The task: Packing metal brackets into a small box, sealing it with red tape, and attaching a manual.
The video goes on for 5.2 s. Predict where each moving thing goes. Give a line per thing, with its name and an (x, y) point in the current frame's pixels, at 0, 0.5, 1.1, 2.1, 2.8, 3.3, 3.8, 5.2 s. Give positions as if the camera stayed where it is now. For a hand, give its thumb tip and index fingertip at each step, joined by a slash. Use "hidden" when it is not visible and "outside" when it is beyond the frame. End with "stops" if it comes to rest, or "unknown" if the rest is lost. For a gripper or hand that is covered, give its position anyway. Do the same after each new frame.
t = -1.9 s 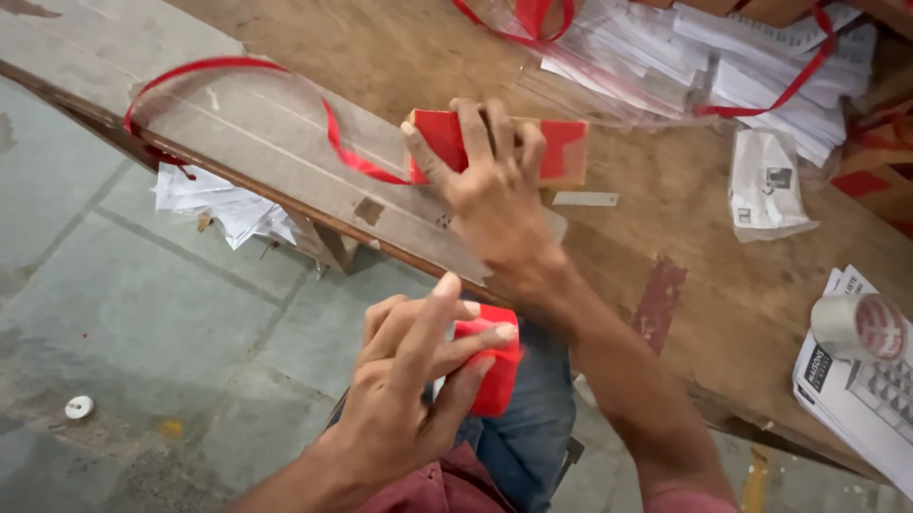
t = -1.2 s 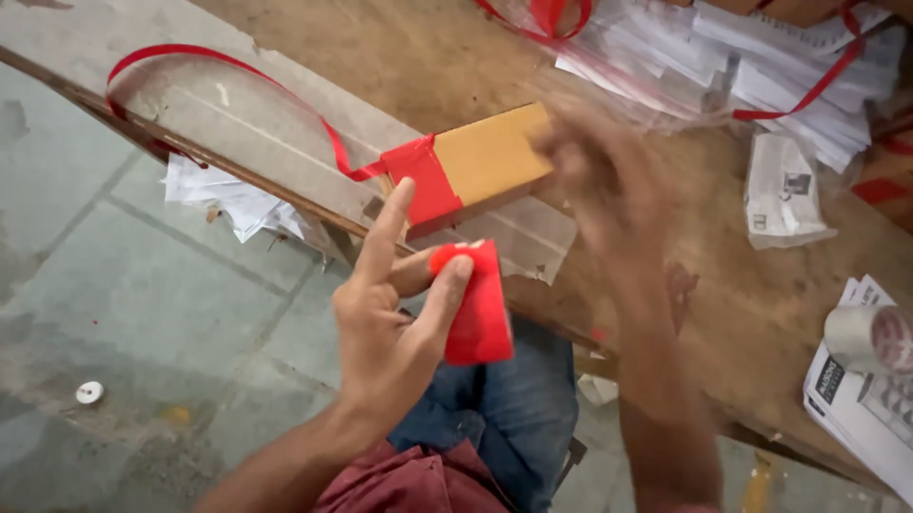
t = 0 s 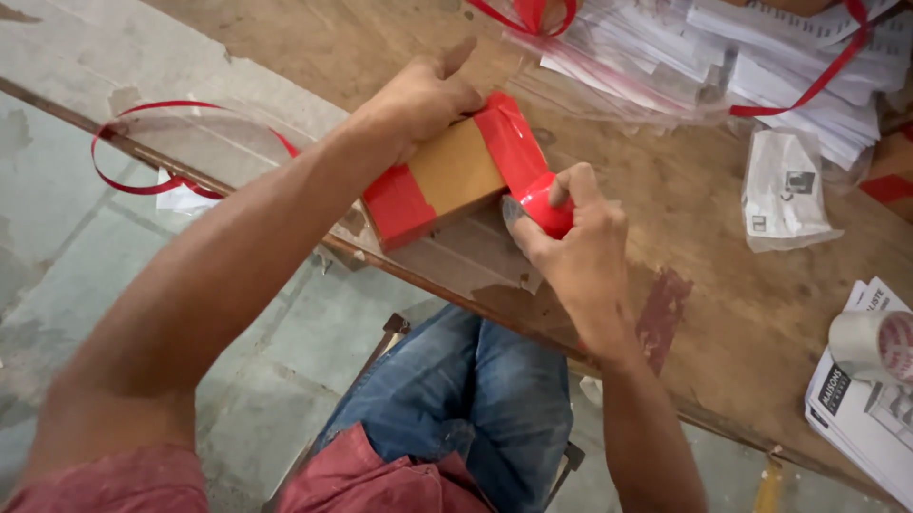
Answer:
small cardboard box sealed with red tape: (449, 171) (442, 179) (449, 193) (439, 150) (418, 183) (406, 134) (415, 141) (396, 134)
red tape roll: (542, 207) (532, 213) (540, 219) (514, 174) (501, 199) (476, 133) (504, 220) (481, 204)
left hand: (485, 95)/(473, 35) (472, 99)/(440, 65) (470, 208)/(503, 95) (467, 169)/(435, 130) (443, 176)/(430, 144) (445, 182)/(401, 63) (440, 178)/(411, 66) (425, 156)/(457, 71)
right hand: (522, 213)/(558, 199) (518, 218)/(552, 212) (548, 218)/(563, 212) (501, 136)/(520, 73) (495, 163)/(497, 88) (470, 82)/(478, 35) (492, 189)/(510, 86) (472, 184)/(491, 73)

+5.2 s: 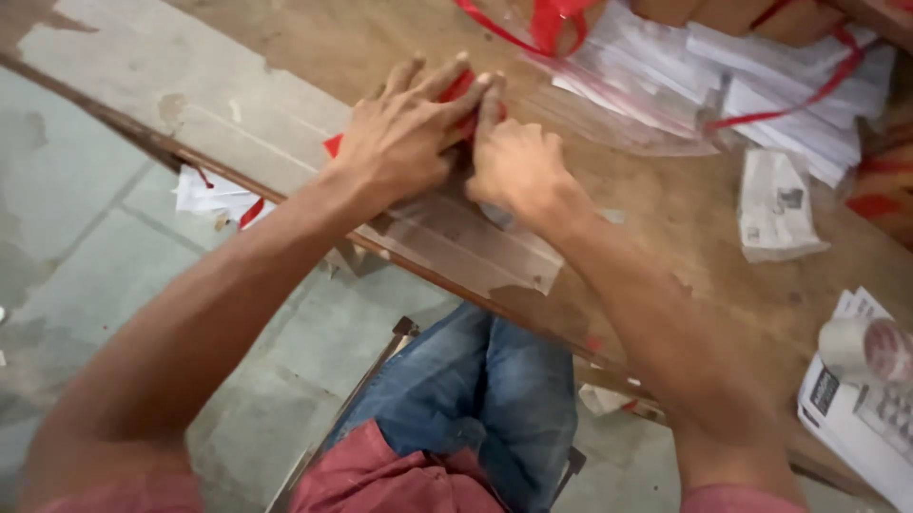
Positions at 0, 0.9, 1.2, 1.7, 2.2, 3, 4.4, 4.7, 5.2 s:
small cardboard box sealed with red tape: (421, 131) (409, 123) (409, 123) (409, 123) (409, 123) (409, 123) (408, 114) (402, 112) (462, 30)
red tape roll: (496, 204) (507, 177) (507, 177) (513, 164) (507, 164) (508, 168) (515, 201) (511, 205) (510, 207)
flat metal cutter blade: (608, 217) (553, 293) (568, 248) (599, 153) (517, 92) (483, 120) hidden hidden (560, 147)
left hand: (449, 153)/(486, 73) (466, 207)/(485, 124) (504, 193)/(445, 115) (510, 147)/(497, 127) (486, 139)/(489, 128) (492, 145)/(491, 129) (501, 191)/(510, 172) stops
right hand: (488, 183)/(512, 77) (536, 347)/(563, 304) (574, 333)/(575, 321) (602, 118)/(608, 117) (541, 95)/(524, 83) (504, 119)/(481, 96) (486, 112)/(464, 63) (501, 117)/(458, 39) (461, 39)/(478, 27)

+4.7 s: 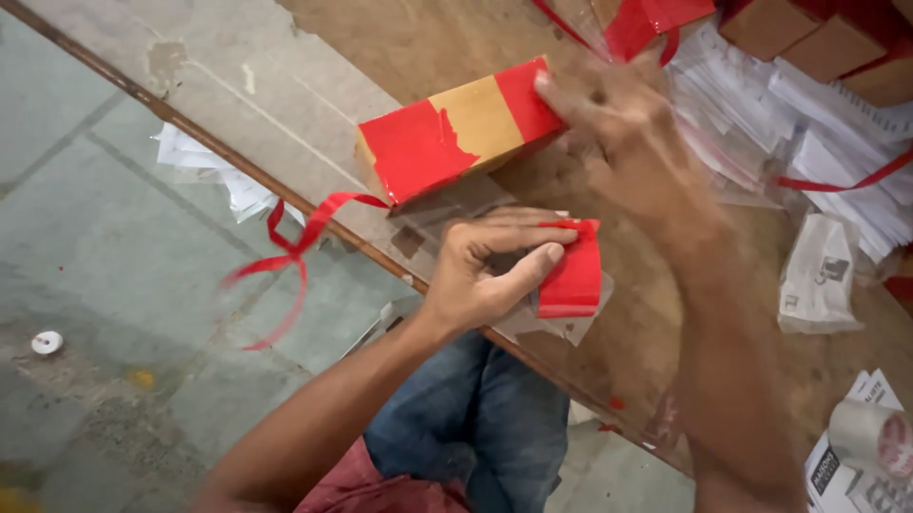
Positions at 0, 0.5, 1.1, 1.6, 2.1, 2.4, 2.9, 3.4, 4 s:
small cardboard box sealed with red tape: (459, 131) (540, 38) (572, 21) (439, 239) stops
red tape roll: (566, 269) (567, 275) (565, 278) (554, 270) (582, 478) outside outside (646, 488) (630, 473)
left hand: (552, 252)/(568, 233) (555, 260)/(569, 239) (551, 257)/(566, 238) (542, 253)/(557, 233) (597, 471)/(628, 456) outside/(631, 512) outside/(649, 464) outside/(657, 455) (380, 243)/(366, 213)
right hand: (571, 154)/(549, 58) (547, 51)/(566, 37) (561, 45)/(605, 1) (599, 80)/(623, 42) (617, 455)/(620, 425) (630, 512)/(634, 502) (675, 503)/(686, 504) (701, 476)/(713, 473) (703, 403)/(741, 386)

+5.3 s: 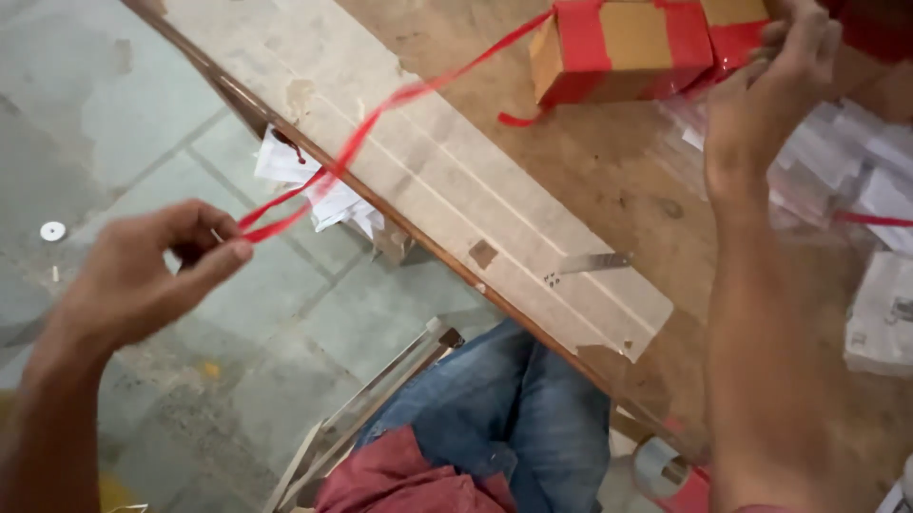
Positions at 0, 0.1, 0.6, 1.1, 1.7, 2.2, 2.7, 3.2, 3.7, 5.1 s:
flat metal cutter blade: (595, 262) (595, 262) (552, 317) (478, 354) (410, 358) (462, 417) (505, 399) (508, 384) (597, 361) (530, 372)
long red ribbon: (335, 168) (338, 176) (399, 264) (397, 257) (457, 275) (539, 315) (556, 294) (519, 250) (490, 230) (499, 233)
left hand: (234, 233)/(228, 223) (253, 264)/(245, 249) (345, 362)/(358, 361) (344, 347)/(366, 330) (383, 345)/(403, 321) (464, 371)/(478, 284) (497, 340)/(558, 313) (504, 322)/(524, 311) (480, 297)/(480, 298) (488, 306)/(491, 297)
right hand: (736, 69)/(754, 15) (701, 112)/(706, 77) (547, 367)/(584, 293) (516, 345)/(522, 332) (450, 321)/(440, 306) (528, 357)/(531, 361) (563, 351)/(563, 352) (568, 339)/(567, 340) (651, 340)/(648, 352) (596, 336)/(590, 348)

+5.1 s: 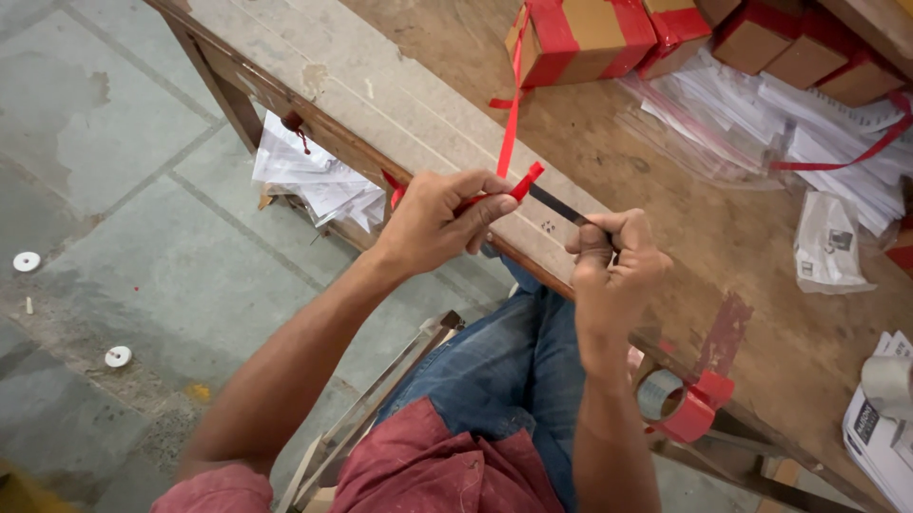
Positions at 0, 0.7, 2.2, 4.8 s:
flat metal cutter blade: (561, 207) (540, 181) (694, 228) (637, 261)
long red ribbon: (506, 164) (517, 170) (431, 108) hidden
left hand: (512, 202)/(510, 202) (526, 214)/(525, 213) (450, 317)/(457, 246) unknown
right hand: (593, 220)/(591, 227) (574, 197)/(566, 202) (697, 260)/(712, 258) (654, 284)/(653, 280)

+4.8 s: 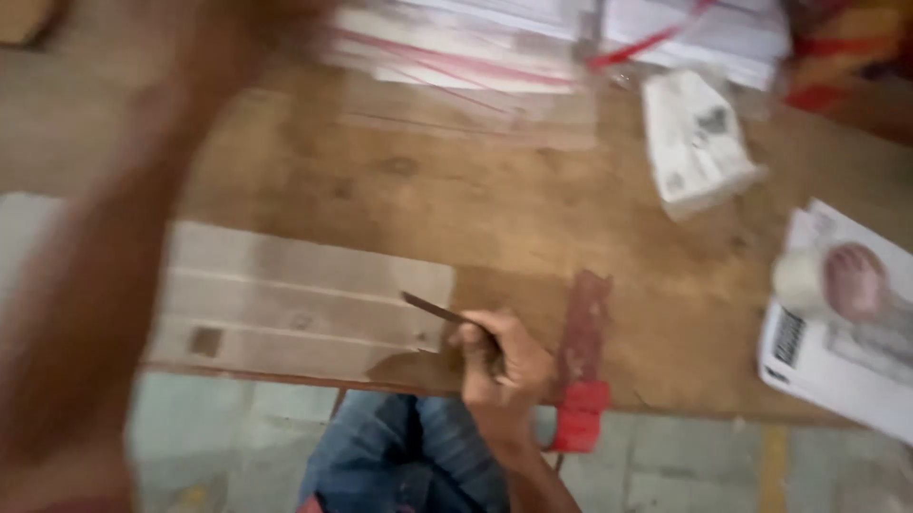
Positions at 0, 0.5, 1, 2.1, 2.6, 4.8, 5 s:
flat metal cutter blade: (435, 309) (676, 358) (721, 344) (730, 360) stops
open cardboard box with metal brackets: hidden hidden hidden (871, 148) (481, 186) (439, 171) (439, 171)
right hand: (471, 325)/(471, 317) (678, 385)/(690, 374) (696, 356)/(723, 347) (863, 203)/(874, 189) (477, 286)/(485, 260) (726, 358)/(752, 349) (734, 351)/(748, 343)

